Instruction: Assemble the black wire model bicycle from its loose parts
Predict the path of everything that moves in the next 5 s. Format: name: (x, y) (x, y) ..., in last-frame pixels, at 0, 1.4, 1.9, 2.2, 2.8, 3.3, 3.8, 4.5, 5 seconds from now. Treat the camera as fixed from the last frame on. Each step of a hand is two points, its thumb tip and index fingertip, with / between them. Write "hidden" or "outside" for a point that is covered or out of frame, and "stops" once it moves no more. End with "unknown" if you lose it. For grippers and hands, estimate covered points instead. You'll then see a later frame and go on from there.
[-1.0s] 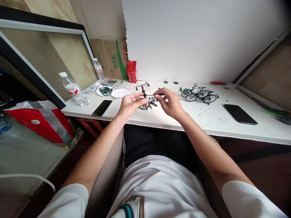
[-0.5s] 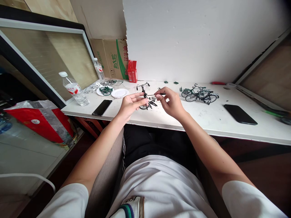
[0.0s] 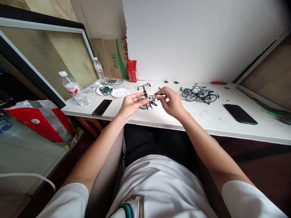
black wire model bicycle: (147, 98) (149, 98) (149, 98) (149, 98) (150, 98) (149, 98) (150, 95) stops
left hand: (151, 100)/(147, 94) (150, 100)/(147, 98) (149, 98)/(147, 97) (149, 98)/(147, 98) (149, 98)/(147, 98) (149, 98)/(147, 97) (148, 96)/(146, 96) stops
right hand: (157, 96)/(156, 96) (157, 97)/(156, 97) (157, 96)/(156, 97) (157, 97)/(155, 96) (157, 97)/(155, 96) (156, 96)/(155, 97) (156, 96)/(155, 97) (149, 101)/(160, 96) (158, 92)/(160, 97)

